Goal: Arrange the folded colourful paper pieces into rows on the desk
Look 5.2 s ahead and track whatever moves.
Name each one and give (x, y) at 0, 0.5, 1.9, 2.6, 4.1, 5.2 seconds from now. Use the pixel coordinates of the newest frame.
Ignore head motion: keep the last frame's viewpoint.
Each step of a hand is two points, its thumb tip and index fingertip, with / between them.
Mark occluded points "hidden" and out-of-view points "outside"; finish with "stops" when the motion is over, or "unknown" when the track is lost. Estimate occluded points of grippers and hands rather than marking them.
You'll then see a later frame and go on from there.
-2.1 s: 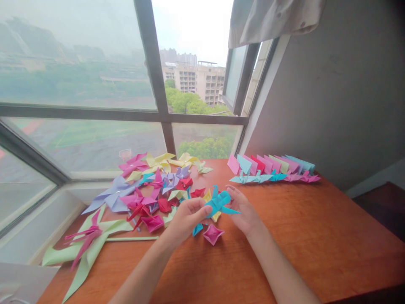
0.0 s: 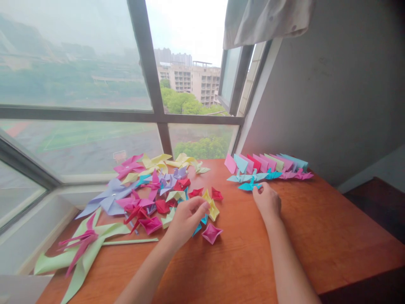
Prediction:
pink paper crane: (154, 183) (154, 183) (154, 183) (154, 183) (210, 194) (212, 197)
left hand: (210, 204)/(210, 214) (211, 204)/(211, 214) (165, 186)/(166, 186) (146, 184)/(144, 179) (206, 213)/(214, 206) (206, 202)/(205, 208)
right hand: (256, 188)/(258, 189) (256, 189)/(257, 189) (226, 195)/(226, 197) (222, 199)/(219, 190) (218, 196)/(216, 195) (228, 193)/(224, 198)

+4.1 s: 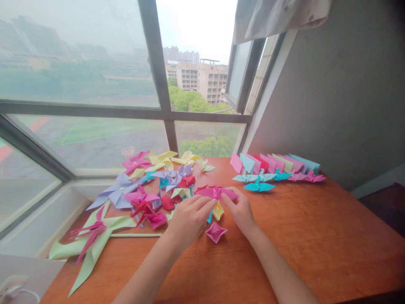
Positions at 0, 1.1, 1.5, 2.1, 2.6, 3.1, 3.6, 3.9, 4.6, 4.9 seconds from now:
pink paper crane: (216, 193) (217, 195) (218, 194) (217, 198) (219, 201) (218, 199) (218, 202) (218, 202) (218, 193) (220, 192)
left hand: (210, 211)/(219, 204) (211, 200)/(210, 206) (210, 200)/(207, 207) (210, 205)/(208, 209) (212, 207)/(210, 211) (214, 210)/(211, 213) (213, 210)/(213, 212) (214, 209)/(214, 210) (207, 195)/(208, 205) (207, 195)/(206, 205)
right hand: (222, 195)/(220, 193) (233, 192)/(230, 197) (238, 186)/(236, 188) (228, 197)/(229, 204) (222, 201)/(223, 204) (222, 200)/(221, 204) (222, 200)/(222, 203) (223, 199)/(222, 203) (232, 190)/(227, 195) (237, 188)/(235, 193)

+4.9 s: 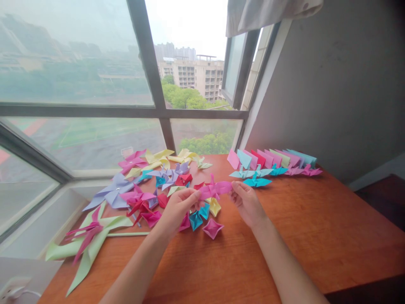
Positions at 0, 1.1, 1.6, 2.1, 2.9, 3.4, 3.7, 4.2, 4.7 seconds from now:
pink paper crane: (214, 189) (231, 175) (288, 182) (277, 181) stops
red paper crane: (139, 208) (139, 208) (139, 208) (139, 208) (139, 208) (139, 208) (139, 208) (139, 208) (134, 200)
left hand: (202, 192)/(201, 202) (207, 196)/(209, 203) (208, 198)/(210, 205) (208, 198)/(210, 205) (209, 198)/(210, 205) (208, 199)/(210, 206) (199, 195)/(202, 199) (133, 205)/(130, 201) (126, 209)/(124, 209)
right hand: (233, 184)/(231, 189) (237, 183)/(236, 184) (291, 187)/(292, 190) (281, 187)/(281, 189) (278, 186)/(279, 187) (258, 186)/(258, 189) (229, 190)/(230, 195) (226, 195)/(227, 201) (227, 195)/(227, 200)

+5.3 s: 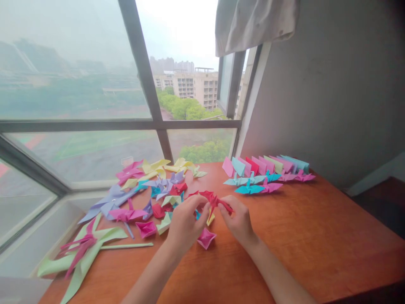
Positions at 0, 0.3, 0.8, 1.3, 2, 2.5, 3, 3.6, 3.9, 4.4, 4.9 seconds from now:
red paper crane: (212, 200) (211, 203) (213, 213) (214, 208) (212, 200) (212, 203) (213, 204) (217, 210) stops
left hand: (207, 205)/(207, 209) (204, 205)/(204, 200) (210, 213)/(208, 220) (206, 210)/(205, 218) (209, 209)/(207, 213) (213, 213)/(212, 216) (212, 212)/(213, 216) (216, 216)/(215, 225) (215, 214)/(216, 219) stops
right hand: (219, 207)/(217, 205) (219, 203)/(216, 206) (221, 208)/(221, 215) (228, 200)/(226, 210) (233, 199)/(229, 197) (219, 206)/(218, 204) (218, 213)/(214, 210) (222, 201)/(224, 192) (224, 201)/(225, 191) (224, 206)/(220, 207) (223, 206)/(221, 208)

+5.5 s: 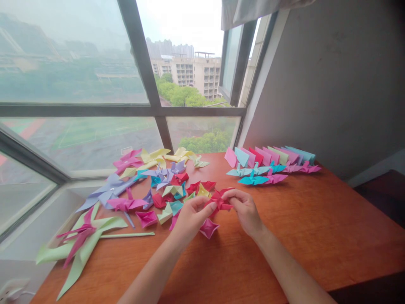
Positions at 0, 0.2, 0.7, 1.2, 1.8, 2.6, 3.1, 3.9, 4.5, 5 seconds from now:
red paper crane: (219, 200) (221, 199) (218, 196) (215, 190) (246, 176) (290, 179) stops
left hand: (220, 203)/(218, 210) (219, 203)/(216, 210) (215, 200)/(212, 208) (208, 196)/(206, 204) (212, 199)/(214, 208) (216, 203)/(216, 213) (215, 203)/(217, 212) (172, 196)/(176, 189) (117, 202)/(116, 199) (120, 205)/(119, 206)
right hand: (227, 197)/(223, 200) (229, 194)/(226, 195) (234, 188)/(231, 184) (238, 184)/(236, 183) (253, 181)/(252, 181) (294, 182)/(295, 184) (295, 180)/(298, 176) (228, 190)/(224, 186) (230, 194)/(221, 186) (226, 191)/(220, 186)

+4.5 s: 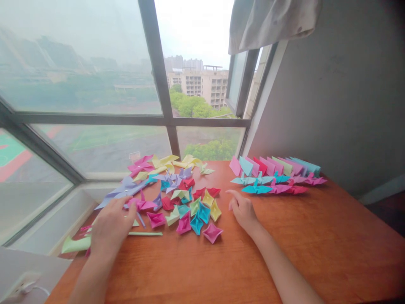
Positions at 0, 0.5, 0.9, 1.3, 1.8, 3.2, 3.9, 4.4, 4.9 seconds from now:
pink paper crane: (140, 203) (141, 201) (188, 200) (226, 217) (226, 204) (220, 204) (220, 208) (220, 210) (221, 207)
left hand: (133, 202)/(131, 198) (135, 204)/(133, 205) (179, 204)/(180, 205) (220, 214)/(223, 216) (218, 211)/(219, 206) (216, 209)/(215, 214) (217, 209)/(215, 216) (217, 210)/(216, 216) (214, 208)/(212, 216)
right hand: (234, 200)/(226, 193) (231, 198)/(225, 193) (229, 196)/(224, 195) (227, 202)/(227, 208) (233, 195)/(233, 200) (226, 203)/(224, 206) (227, 206)/(226, 208) (226, 210)/(225, 214) (236, 204)/(233, 207)

